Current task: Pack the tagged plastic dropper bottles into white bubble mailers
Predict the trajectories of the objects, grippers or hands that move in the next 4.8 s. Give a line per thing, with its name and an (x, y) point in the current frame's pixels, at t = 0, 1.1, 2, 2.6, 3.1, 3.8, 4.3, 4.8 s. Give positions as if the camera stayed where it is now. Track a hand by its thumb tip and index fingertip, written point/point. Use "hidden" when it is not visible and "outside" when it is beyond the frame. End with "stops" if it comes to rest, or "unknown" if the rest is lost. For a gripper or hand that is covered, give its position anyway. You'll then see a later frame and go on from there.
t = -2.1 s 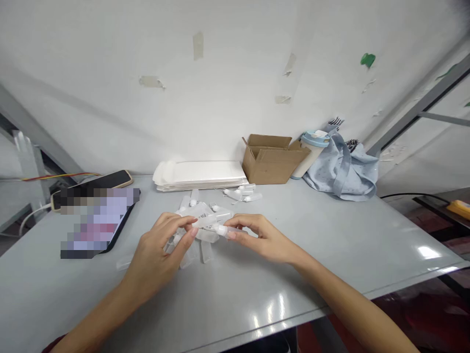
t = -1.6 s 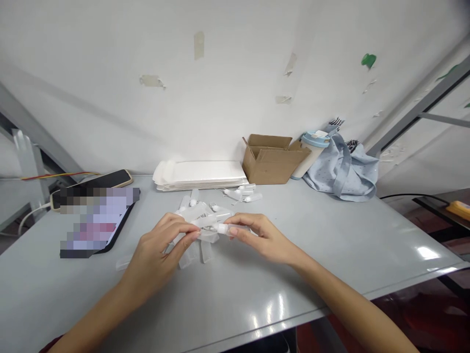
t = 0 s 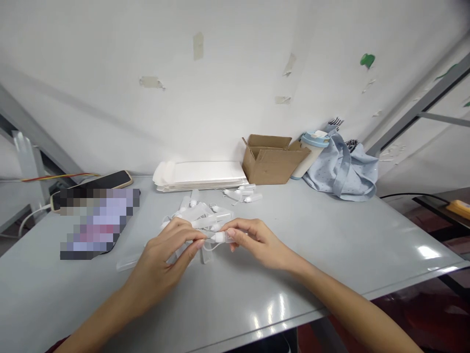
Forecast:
clear plastic dropper bottle: (222, 237) (221, 247) (209, 220) (209, 220) hidden hidden hidden hidden
clear plastic dropper bottle: (253, 198) (253, 198) (252, 199) (252, 207) (237, 212) (223, 229) (223, 231) (224, 236)
left hand: (200, 243)/(207, 243) (205, 252)/(214, 256) (187, 225)/(186, 222) (186, 228)/(190, 225) (191, 230)/(194, 224) (199, 240)/(204, 244) (198, 241)/(205, 246) (203, 249)/(210, 252)
right hand: (228, 230)/(220, 242) (223, 240)/(220, 253) (258, 206)/(253, 199) (254, 208)/(255, 207) (245, 205)/(238, 212) (233, 226)/(226, 224) (232, 226)/(225, 227) (233, 231)/(227, 234)

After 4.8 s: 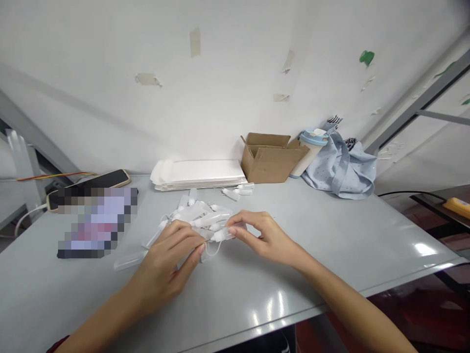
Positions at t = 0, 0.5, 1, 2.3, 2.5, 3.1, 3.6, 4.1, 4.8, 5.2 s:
clear plastic dropper bottle: (231, 194) (231, 194) (231, 194) (231, 197) (237, 196) (228, 217) (224, 223) (224, 225) (219, 234) (215, 221)
left hand: (201, 248)/(209, 251) (201, 250)/(212, 251) (201, 251)/(212, 254) (177, 223)/(182, 220) (178, 224)/(184, 220) (189, 229)/(192, 226) (191, 235)/(195, 236) (191, 235)/(195, 236) (193, 239)/(198, 245) (189, 230)/(193, 231)
right hand: (232, 229)/(225, 232) (230, 233)/(223, 234) (228, 233)/(219, 237) (235, 209)/(231, 205) (245, 199)/(243, 193) (238, 215)/(242, 212) (235, 224)/(239, 218) (234, 226)/(238, 221) (228, 238)/(232, 233) (229, 223)/(225, 208)

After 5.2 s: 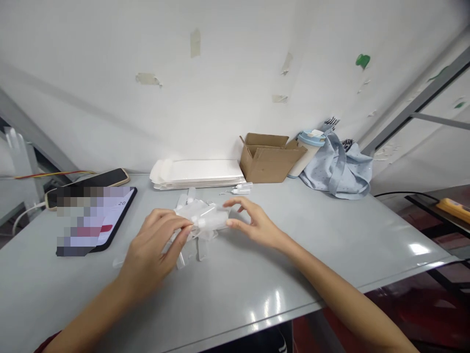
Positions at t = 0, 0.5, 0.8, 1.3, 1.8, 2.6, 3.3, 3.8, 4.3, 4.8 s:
clear plastic dropper bottle: (242, 191) (242, 191) (243, 192) (244, 191) (225, 211) (220, 225) (218, 225) (220, 230) (219, 235) (221, 234)
left hand: (188, 229)/(192, 229) (189, 228)/(190, 230) (185, 224)/(181, 231) (184, 222)/(183, 225) (189, 226)/(193, 221) (194, 233)/(202, 232) (192, 234)/(200, 233) (194, 238)/(202, 238) (194, 241)/(203, 245) (194, 243)/(202, 245)
right hand: (227, 222)/(224, 207) (246, 199)/(241, 184) (245, 199)/(241, 187) (245, 197)/(241, 192) (230, 222)/(225, 216) (226, 229)/(220, 225) (226, 227)/(220, 226) (225, 232)/(221, 238) (220, 239)/(220, 246) (220, 239)/(216, 245)

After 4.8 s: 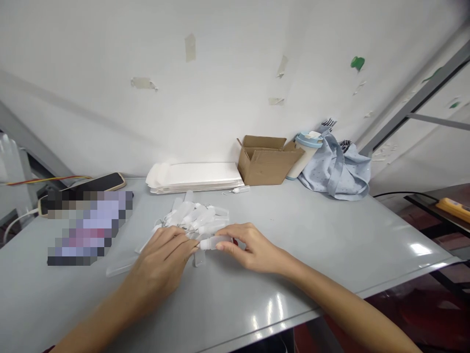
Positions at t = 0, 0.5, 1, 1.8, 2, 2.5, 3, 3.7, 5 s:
clear plastic dropper bottle: (242, 189) (242, 189) (242, 189) (244, 196) (242, 201) (223, 220) (219, 226) (217, 232) (188, 205)
left hand: (190, 249)/(199, 251) (190, 246)/(197, 247) (190, 243)/(197, 246) (185, 232)/(188, 229) (183, 231)/(188, 229) (186, 235)/(190, 226) (187, 236)/(191, 236) (191, 240)/(196, 240) (165, 221)/(168, 222)
right hand: (217, 245)/(213, 251) (221, 237)/(216, 242) (221, 241)/(219, 215) (245, 199)/(243, 192) (240, 203)/(242, 201) (230, 215)/(228, 228) (227, 219)/(235, 237) (223, 226)/(227, 244) (233, 223)/(222, 214)

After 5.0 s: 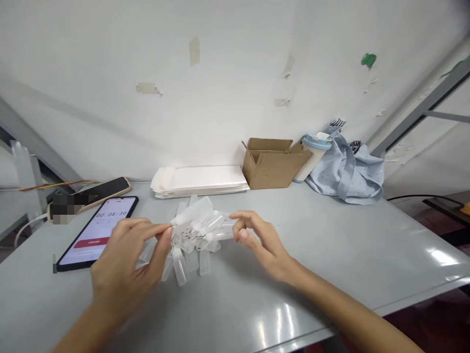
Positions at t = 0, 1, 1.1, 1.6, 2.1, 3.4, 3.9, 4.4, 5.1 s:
white bubble mailer: (199, 177) (194, 177) (194, 178) (196, 177) (200, 216) (272, 217) (267, 221) (264, 227) (272, 213)
clear plastic dropper bottle: hidden hidden hidden hidden hidden hidden (196, 220) (207, 229) hidden
left hand: (169, 229)/(172, 229) (183, 248)/(191, 246) (183, 247)/(191, 245) (176, 232)/(179, 234) (156, 213)/(160, 218) (185, 226)/(178, 226) (185, 228)/(176, 240) (189, 232)/(179, 247) (210, 242)/(215, 239)
right hand: (239, 231)/(228, 221) (227, 183)/(226, 187) (226, 184)/(226, 186) (238, 184)/(230, 188) (252, 221)/(244, 220) (258, 223)/(249, 206) (252, 229)/(244, 207) (250, 237)/(239, 216) (256, 218)/(252, 198)

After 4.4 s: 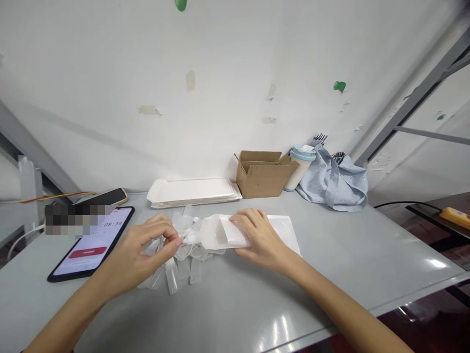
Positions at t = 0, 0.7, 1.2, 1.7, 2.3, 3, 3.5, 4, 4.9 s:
white bubble mailer: (251, 233) (258, 220) (257, 223) (253, 228) (246, 244) (254, 227) (245, 253) (245, 253) (223, 253)
clear plastic dropper bottle: hidden (221, 250) (220, 243) (196, 227) hidden hidden hidden hidden hidden
clear plastic dropper bottle: hidden hidden hidden hidden hidden (196, 230) (208, 254) hidden hidden
left hand: (181, 238)/(172, 254) (202, 249)/(206, 247) (196, 246)/(198, 249) (166, 227)/(167, 233) (196, 239)/(199, 240) (182, 231)/(178, 238) (208, 252)/(210, 255) (212, 258)/(219, 269) (210, 258)/(209, 243)
right hand: (240, 244)/(230, 224) (246, 225)/(241, 206) (246, 230)/(238, 211) (242, 240)/(233, 220) (234, 256)/(224, 235) (245, 236)/(235, 217) (231, 267)/(219, 247) (225, 273)/(214, 251) (229, 258)/(211, 246)

